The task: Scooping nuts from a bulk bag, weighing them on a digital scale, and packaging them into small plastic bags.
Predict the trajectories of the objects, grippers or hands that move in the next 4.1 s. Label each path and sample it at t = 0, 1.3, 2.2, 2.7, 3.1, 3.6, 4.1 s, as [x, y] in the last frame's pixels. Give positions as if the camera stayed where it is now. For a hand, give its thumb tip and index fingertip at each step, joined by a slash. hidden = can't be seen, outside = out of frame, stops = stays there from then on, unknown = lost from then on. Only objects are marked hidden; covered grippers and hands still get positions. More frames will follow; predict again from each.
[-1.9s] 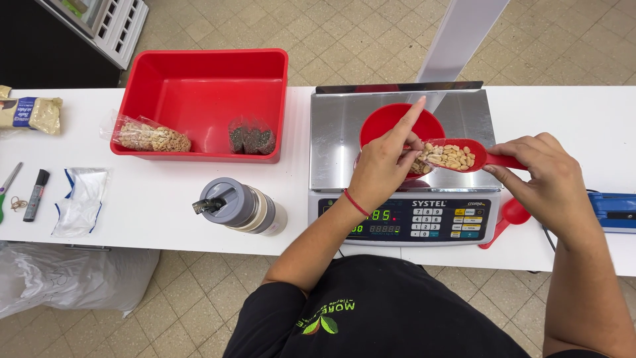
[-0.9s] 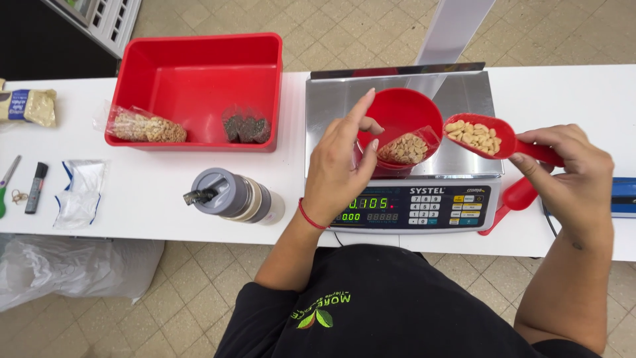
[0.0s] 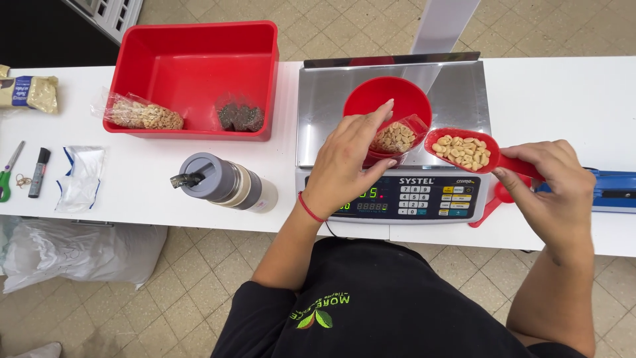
red plastic scoop: [474, 153] [456, 128] [452, 129] [454, 129] [457, 136] [547, 147] [543, 171]
small clear bag of peanuts: [396, 137] [411, 131] [410, 132] [411, 131] [408, 135] [392, 131] [392, 131]
left hand: [393, 159]/[389, 103] [400, 133]/[411, 84] [399, 125]/[414, 83] [405, 123]/[410, 74] [410, 123]/[412, 74] [375, 120]/[363, 77] [397, 147]/[383, 97]
right hand: [496, 169]/[509, 152] [482, 139]/[488, 122] [476, 142]/[484, 124] [476, 145]/[483, 127] [480, 154]/[488, 135] [560, 171]/[578, 153] [559, 196]/[576, 179]

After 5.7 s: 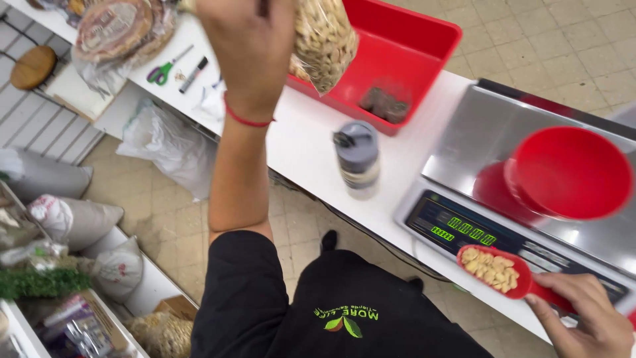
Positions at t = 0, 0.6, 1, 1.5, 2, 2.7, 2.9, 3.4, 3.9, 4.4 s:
red plastic scoop: [502, 274] [301, 209] [279, 199] [280, 166] [294, 139] [270, 125] stops
blue-edged pack of plastic bags: [213, 99] [213, 99] [213, 99] [213, 99] [213, 99] [221, 88] [215, 88] [212, 93] [212, 93] [206, 90]
right hand: [524, 296]/[537, 276] [318, 224]/[323, 207] [296, 209]/[300, 194] [291, 179]/[294, 169] [297, 153]/[308, 147] [262, 130]/[270, 120] [225, 133]/[227, 119] [220, 125]/[222, 121] stops

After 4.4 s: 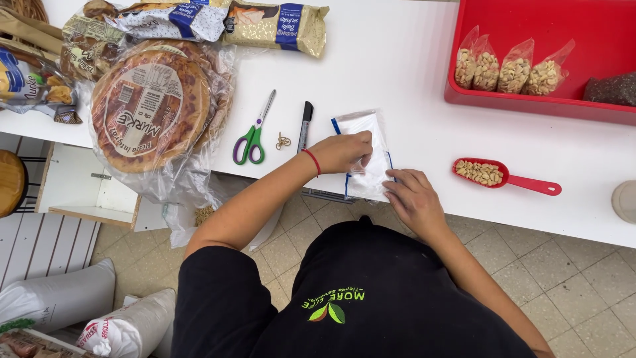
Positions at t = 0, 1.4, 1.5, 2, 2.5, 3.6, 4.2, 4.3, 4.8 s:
small clear plastic bag: hidden [401, 178] [404, 179] [408, 178] [398, 189] [411, 187] [414, 184] [415, 183] [410, 208]
blue-edged pack of plastic bags: [366, 157] [385, 174] stops
left hand: [361, 173]/[361, 165] [395, 155]/[397, 149] [394, 152]/[393, 150] [390, 150]/[392, 159] [375, 143]/[372, 168] [394, 171]/[391, 168] [384, 165]/[373, 172] [382, 163]/[371, 172] [427, 179]/[440, 178]
right hand: [387, 191]/[385, 185] [421, 181]/[421, 181] [431, 179]/[430, 181] [433, 198]/[432, 205] [430, 194]/[430, 201] [445, 184]/[444, 187] [443, 172]/[449, 173] [448, 169]/[451, 176] [446, 178]/[431, 173]

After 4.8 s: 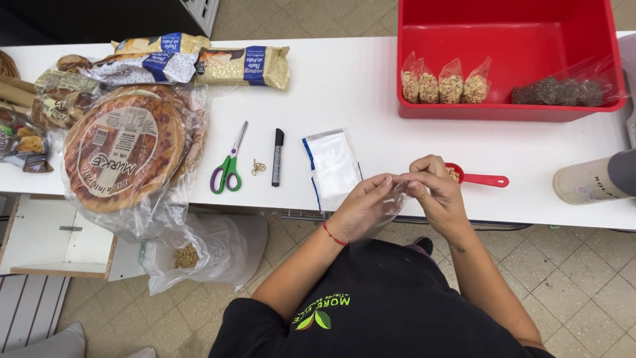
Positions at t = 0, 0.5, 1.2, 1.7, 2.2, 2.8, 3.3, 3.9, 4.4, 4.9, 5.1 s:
red plastic scoop: [456, 175] [456, 175] [456, 175] [456, 175] [456, 175] [465, 160] [457, 161] [434, 169] [438, 151] [359, 187] [311, 209]
small clear plastic bag: [384, 211] [387, 226] [367, 239] [396, 215] [390, 182] [404, 180] [402, 185] [402, 184] [413, 167] [354, 203] [315, 212]
left hand: [394, 182]/[406, 181] [397, 203]/[397, 203] [396, 210]/[406, 197] [405, 229]/[401, 213] [389, 192]/[379, 194] [402, 193]/[394, 187] [404, 194]/[403, 183] [423, 201]/[411, 168] [429, 174]/[411, 144] [367, 208]/[343, 196] [321, 227]/[315, 227]
right hand: [410, 179]/[397, 176] [424, 186]/[417, 203] [399, 242]/[372, 235] [400, 240]/[383, 209] [518, 174]/[524, 164] [510, 156]/[500, 152] [502, 142]/[491, 141] [475, 148]/[465, 147] [447, 133]/[427, 135] [356, 172]/[340, 173] [308, 193]/[297, 194]

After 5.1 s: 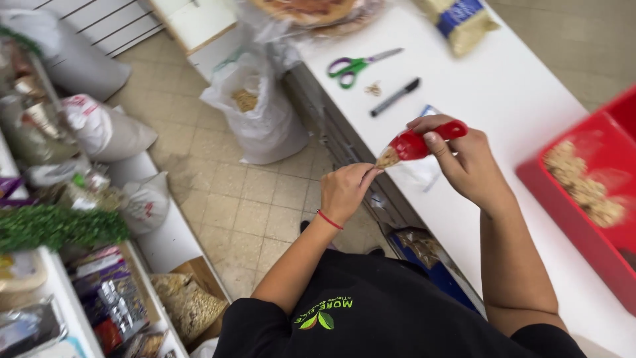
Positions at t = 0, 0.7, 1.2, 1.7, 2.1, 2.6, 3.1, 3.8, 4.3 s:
red plastic scoop: [412, 145] [207, 108] [221, 69] [264, 129] [271, 142] [256, 125] [254, 104] [236, 71] [222, 67]
small clear plastic bag: [386, 160] [254, 148] [206, 134] [192, 104] [199, 111] [196, 99] [196, 89] [212, 95] [219, 103]
left hand: [378, 174]/[373, 170] [268, 145]/[255, 130] [216, 132]/[205, 125] [200, 108]/[193, 97] [202, 116]/[200, 105] [198, 104]/[197, 93] [198, 94]/[199, 81] [211, 99]/[216, 91] [216, 105]/[221, 101]
right hand: [426, 132]/[412, 126] [208, 112]/[215, 115] [229, 76]/[227, 73] [269, 132]/[269, 133] [278, 145]/[284, 149] [256, 128]/[255, 131] [261, 115]/[266, 114] [252, 89]/[254, 84] [242, 82]/[242, 77]

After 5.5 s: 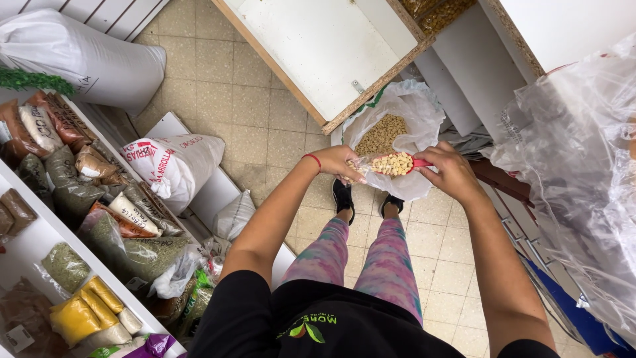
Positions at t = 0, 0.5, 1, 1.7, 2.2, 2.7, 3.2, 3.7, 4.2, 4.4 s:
red plastic scoop: [397, 164] [401, 157] [399, 161] [401, 154] [409, 146] [396, 146] [384, 150] [428, 162] [389, 155] [403, 156]
small clear plastic bag: [359, 165] [369, 156] [377, 159] [391, 154] [394, 148] [384, 149] [378, 153] [367, 142] [348, 143] [340, 140]
left hand: [362, 182]/[358, 174] [367, 166]/[362, 157] [375, 168]/[379, 149] [390, 166]/[390, 143] [392, 161]/[391, 137] [396, 160]/[386, 135] [379, 162]/[384, 138] [380, 156]/[374, 133] [370, 155]/[362, 136] [364, 153]/[355, 135]
right hand: [418, 170]/[414, 161] [423, 167]/[421, 156] [416, 169]/[414, 159] [413, 164]/[412, 155] [413, 143]/[414, 130] [389, 146]/[385, 135] [381, 156]/[376, 144] [430, 151]/[428, 147] [372, 153]/[370, 148] [393, 152]/[390, 149]

